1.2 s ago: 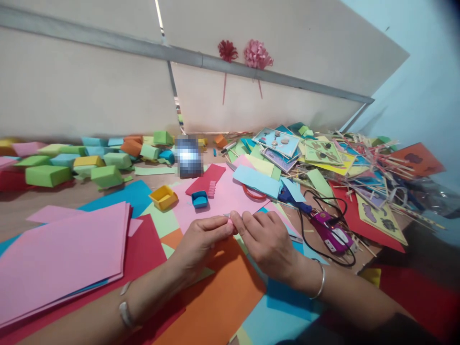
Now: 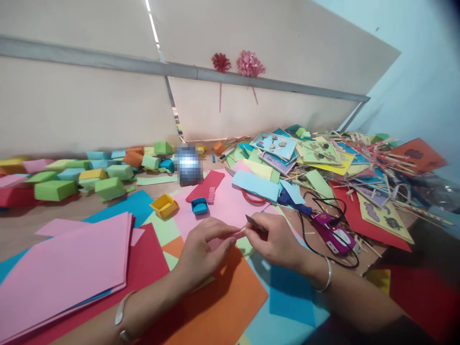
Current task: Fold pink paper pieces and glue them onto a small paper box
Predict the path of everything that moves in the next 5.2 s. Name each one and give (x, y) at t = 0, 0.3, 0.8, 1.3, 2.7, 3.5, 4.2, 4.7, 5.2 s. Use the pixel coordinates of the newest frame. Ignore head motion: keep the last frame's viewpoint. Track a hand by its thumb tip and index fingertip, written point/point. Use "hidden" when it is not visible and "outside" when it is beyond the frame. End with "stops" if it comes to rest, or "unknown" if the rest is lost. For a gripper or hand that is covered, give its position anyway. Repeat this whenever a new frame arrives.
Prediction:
small pink paper piece: (239, 233) (230, 225) (212, 207) (235, 229) (237, 229) (229, 234) (228, 226) (237, 233) (247, 234)
metal craft knife: (257, 227) (267, 223) (251, 241) (245, 223) hidden (295, 234) stops
left hand: (237, 236)/(240, 232) (237, 230)/(234, 223) (219, 215)/(218, 217) (229, 232)/(235, 234) (237, 237)/(242, 235) (230, 239)/(232, 240) (233, 226)/(231, 225) (241, 238)/(231, 230) (250, 243)/(240, 244)
right hand: (246, 229)/(252, 238) (248, 219)/(251, 227) (242, 222)/(231, 224) (243, 226)/(235, 220) (248, 227)/(234, 223) (234, 237)/(228, 229) (232, 246)/(230, 229) (247, 228)/(239, 231) (292, 201)/(294, 200)

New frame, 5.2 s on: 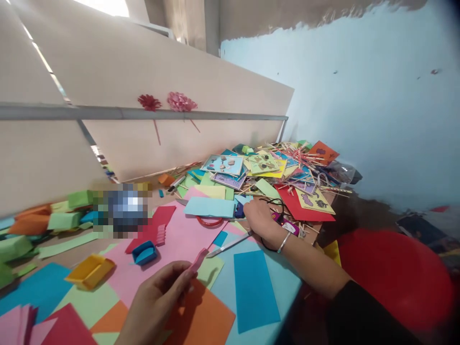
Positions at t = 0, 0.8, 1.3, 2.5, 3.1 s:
small pink paper piece: (198, 261) (185, 255) (188, 255) (186, 265) (189, 264)
left hand: (199, 268)/(194, 275) (187, 259)/(185, 266) (187, 263)/(184, 266) (184, 273)/(178, 278) (185, 274)/(181, 277)
right hand: (245, 212)/(247, 210) (188, 244)/(197, 257) (190, 244)/(195, 248) (253, 207)/(256, 208) unknown

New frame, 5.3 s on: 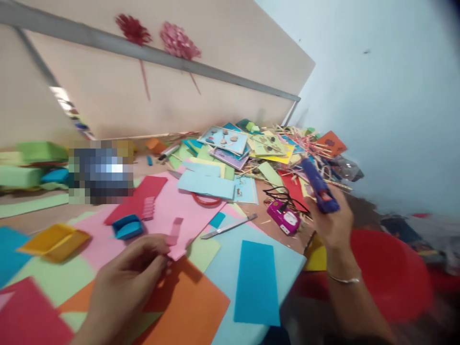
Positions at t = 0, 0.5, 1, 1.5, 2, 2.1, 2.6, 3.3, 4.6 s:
small pink paper piece: (175, 242) (174, 240) (180, 243) (180, 245) (180, 245) (180, 245) (181, 241) (187, 243) (184, 248)
blue hot glue gun: (318, 186) (213, 243) (214, 251) (214, 253) (216, 253) (216, 252) (243, 204) (205, 207) (209, 204)
left hand: (170, 256)/(167, 258) (161, 255)/(162, 256) (161, 256)/(167, 260) (163, 255)/(168, 263) (163, 254)/(168, 260) (163, 254)/(169, 261) (165, 254)/(167, 258) (179, 257)/(173, 256) (181, 253)/(180, 256)
right hand: (304, 200)/(308, 191) (216, 251)/(229, 247) (226, 242)/(229, 253) (223, 245)/(234, 252) (226, 246)/(235, 252) (225, 245)/(235, 252) (227, 228)/(234, 222) (185, 247)/(192, 230) (189, 243)/(195, 230)

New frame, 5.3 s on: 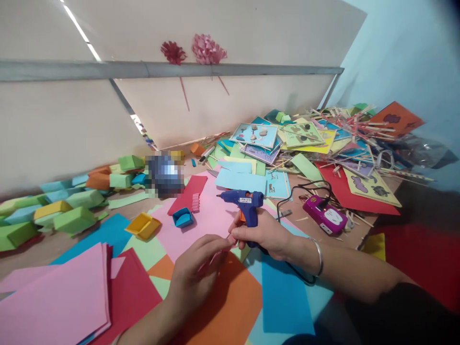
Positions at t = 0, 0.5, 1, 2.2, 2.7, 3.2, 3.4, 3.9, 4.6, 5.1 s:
small pink paper piece: (233, 238) (207, 234) (206, 227) (210, 227) (211, 226) (212, 229) stops
blue hot glue gun: (244, 203) (240, 221) (242, 221) (242, 225) (248, 219) (245, 223) stops
left hand: (222, 250)/(232, 248) (213, 234)/(205, 234) (211, 232)/(203, 231) (211, 236)/(207, 238) (213, 235)/(207, 235) (214, 238)/(210, 239) stops
right hand: (225, 237)/(235, 229) (238, 238)/(258, 230) (242, 232)/(258, 229) (257, 226)/(261, 229) (259, 220)/(265, 225) unknown

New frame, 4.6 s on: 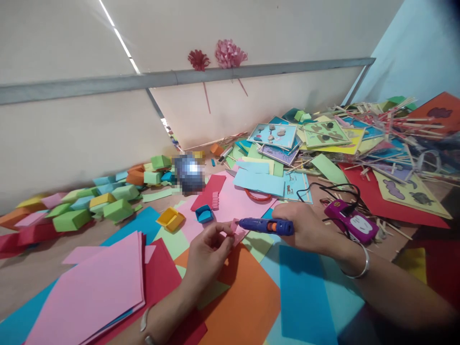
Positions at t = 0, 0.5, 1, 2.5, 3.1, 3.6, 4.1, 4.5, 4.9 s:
small pink paper piece: (233, 228) (235, 230) (233, 227) (246, 238) (234, 228) (237, 230) (240, 231) (241, 236) (241, 239)
blue hot glue gun: (265, 226) (265, 226) (276, 199) hidden (294, 187) (299, 189) stops
left hand: (234, 236)/(230, 238) (235, 236)/(231, 239) (235, 237)/(230, 238) (249, 246)/(242, 246) (237, 234)/(232, 234) (238, 235)/(236, 239) (236, 235)/(238, 239) (238, 241)/(236, 234) (240, 249)/(248, 248)
right hand: (278, 227)/(283, 232) (280, 228)/(284, 232) (265, 222)/(272, 217) unknown

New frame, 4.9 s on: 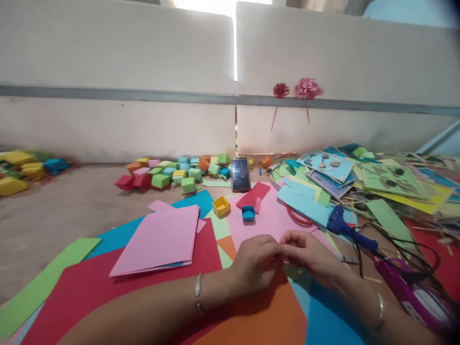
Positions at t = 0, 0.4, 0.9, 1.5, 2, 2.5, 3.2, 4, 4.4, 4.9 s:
small pink paper piece: (283, 250) (281, 252) (281, 243) (280, 243) (283, 248) (282, 248) (281, 247) (269, 225) (269, 224) (270, 228)
blue hot glue gun: (347, 229) (347, 229) (347, 229) (347, 229) (347, 229) (347, 229) (357, 212) outside (312, 237) (307, 247)
left hand: (278, 258)/(287, 261) (275, 256)/(282, 257) (287, 255)/(279, 249) (279, 248)/(277, 243) (284, 251)/(282, 246) unknown
right hand: (277, 249)/(283, 250) (276, 247)/(279, 250) (293, 234)/(286, 226) (281, 256)/(283, 248) (283, 252)/(285, 251) (299, 244)/(300, 233) (369, 224)/(369, 225) (384, 212)/(377, 198) (301, 251)/(314, 253) (304, 253)/(317, 265)

